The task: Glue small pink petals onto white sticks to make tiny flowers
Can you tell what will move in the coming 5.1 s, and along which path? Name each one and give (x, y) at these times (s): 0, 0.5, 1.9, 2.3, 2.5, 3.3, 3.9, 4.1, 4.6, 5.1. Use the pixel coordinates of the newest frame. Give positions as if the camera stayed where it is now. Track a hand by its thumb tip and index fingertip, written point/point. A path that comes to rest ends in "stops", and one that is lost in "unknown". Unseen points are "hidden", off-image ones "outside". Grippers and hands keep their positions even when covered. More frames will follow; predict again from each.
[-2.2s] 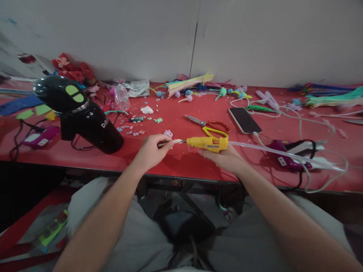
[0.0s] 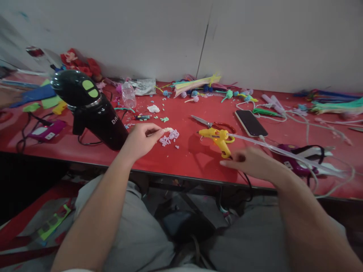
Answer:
white flower stick: (167, 130) (164, 125) (201, 137) (201, 138) (199, 136) (199, 137) (200, 140) stops
small pink petal: hidden hidden (198, 148) (199, 149) (198, 148) (203, 146) (205, 141) stops
left hand: (167, 131)/(164, 136) (165, 126)/(164, 132) (197, 141)/(195, 148) (199, 142)/(194, 150) (199, 140)/(194, 149) (199, 141)/(193, 151) (196, 143)/(192, 152) stops

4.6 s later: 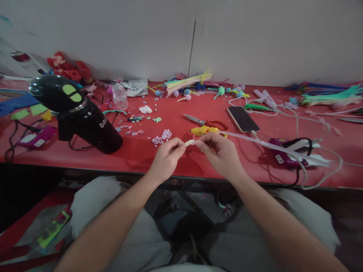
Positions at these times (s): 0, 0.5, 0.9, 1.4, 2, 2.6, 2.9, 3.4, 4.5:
left hand: (187, 145)/(183, 155) (185, 144)/(181, 154) (186, 142)/(181, 154) (187, 145)/(181, 157) (193, 144)/(192, 148) (189, 142)/(188, 142) (190, 143)/(188, 144) stops
right hand: (197, 142)/(198, 145) (200, 141)/(200, 142) (186, 149)/(184, 151) (186, 147)/(187, 148) (186, 148)/(188, 154) (189, 147)/(191, 150) (196, 146)/(193, 145) (197, 144)/(191, 143) (199, 142)/(196, 146)

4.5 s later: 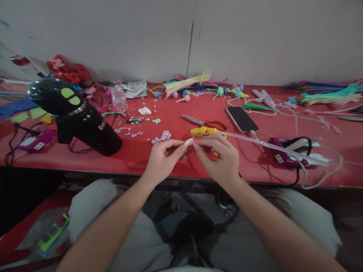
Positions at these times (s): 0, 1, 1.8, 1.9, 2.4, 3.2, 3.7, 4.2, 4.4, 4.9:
yellow hot glue gun: (208, 131) (212, 135) (210, 141) (210, 141) (210, 141) (210, 137) (204, 133) stops
white flower stick: (189, 141) (175, 138) (175, 138) (176, 138) (176, 138) (170, 134) (160, 129) (158, 128) stops
left hand: (191, 145)/(189, 146) (180, 140)/(175, 144) (176, 140)/(175, 143) (176, 140)/(175, 143) (177, 141)/(175, 143) (170, 136)/(169, 138) (160, 131)/(158, 135) (159, 129)/(158, 133) (158, 130)/(156, 134) (159, 130)/(156, 136)
right hand: (198, 143)/(195, 147) (201, 142)/(202, 140) (198, 149)/(194, 145) (198, 149)/(194, 145) (198, 148)/(195, 143) (199, 142)/(201, 140) (199, 146)/(210, 143) (182, 148)/(178, 149) (170, 142)/(170, 143) (171, 143)/(170, 143)

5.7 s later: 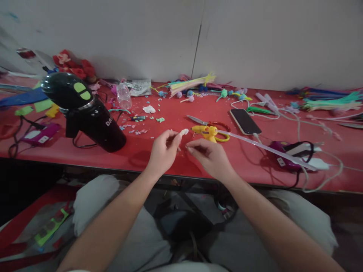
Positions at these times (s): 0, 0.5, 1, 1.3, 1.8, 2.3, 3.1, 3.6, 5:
white flower stick: (184, 132) (192, 136) (193, 139) (192, 139) (191, 137) (192, 139) (193, 141) (193, 141) (191, 138)
small pink petal: (187, 147) (190, 146) (191, 145) (191, 145) (196, 140) (196, 141) (197, 141) (197, 141) (194, 138)
left hand: (183, 134)/(181, 139) (193, 138)/(188, 146) (193, 139)/(189, 151) (194, 139)/(190, 151) (190, 140)/(186, 148) (192, 142)/(188, 149) (192, 144)/(188, 151) (192, 143)/(188, 151) (191, 140)/(188, 151)
right hand: (190, 149)/(187, 148) (190, 145)/(192, 152) (191, 145)/(191, 152) (190, 145)/(191, 152) (200, 140)/(199, 145) (199, 141)/(199, 145) (199, 142)/(200, 146) (200, 142)/(201, 143) (203, 140)/(199, 139)

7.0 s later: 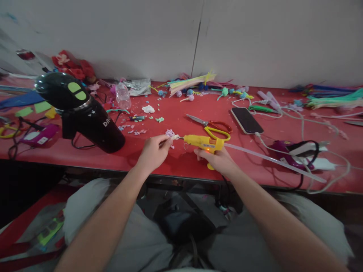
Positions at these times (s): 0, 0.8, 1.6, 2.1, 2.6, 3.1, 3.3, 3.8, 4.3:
yellow hot glue gun: (208, 144) (206, 144) (207, 143) (209, 131) stops
white flower stick: (175, 138) (175, 138) (174, 138) (162, 130) (161, 125) (162, 131) (166, 129) (190, 135) (192, 138)
small pink petal: hidden hidden hidden (172, 147) (172, 147) (179, 147) (182, 146) (190, 146) (190, 149)
left hand: (172, 140)/(170, 148) (173, 140)/(170, 149) (173, 140)/(170, 148) (162, 132)/(157, 142) (160, 128)/(156, 137) (163, 132)/(156, 143) (166, 131)/(163, 141) (189, 140)/(187, 149) (190, 142)/(187, 151)
right hand: (194, 150)/(197, 155) (194, 152)/(196, 155) (196, 148)/(195, 148) (201, 143)/(208, 140) (185, 153)/(186, 155) (175, 148)/(171, 150) (180, 146)/(176, 148) (190, 147)/(191, 150) (191, 150)/(192, 155)

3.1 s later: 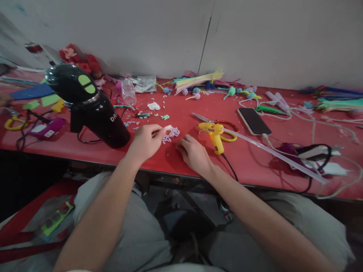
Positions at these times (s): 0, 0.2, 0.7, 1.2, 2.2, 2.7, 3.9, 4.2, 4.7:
white flower stick: (168, 128) (172, 126) (197, 133) (199, 136) (200, 133) (200, 132) (201, 138) stops
small pink petal: (185, 144) (188, 144) (197, 144) (197, 147) (198, 144) (199, 144) (206, 139) (206, 139) (208, 137)
left hand: (169, 129)/(162, 139) (173, 128)/(169, 138) (196, 137)/(193, 146) (197, 139)/(193, 149) (198, 138)/(191, 151) (202, 137)/(192, 151) (200, 142)/(195, 151) stops
right hand: (180, 146)/(176, 148) (186, 144)/(181, 146) (197, 144)/(198, 148) (197, 148)/(199, 153) (199, 143)/(199, 149) (199, 144)/(200, 149) (209, 138)/(210, 145) (209, 139)/(211, 145) (211, 137)/(209, 139)

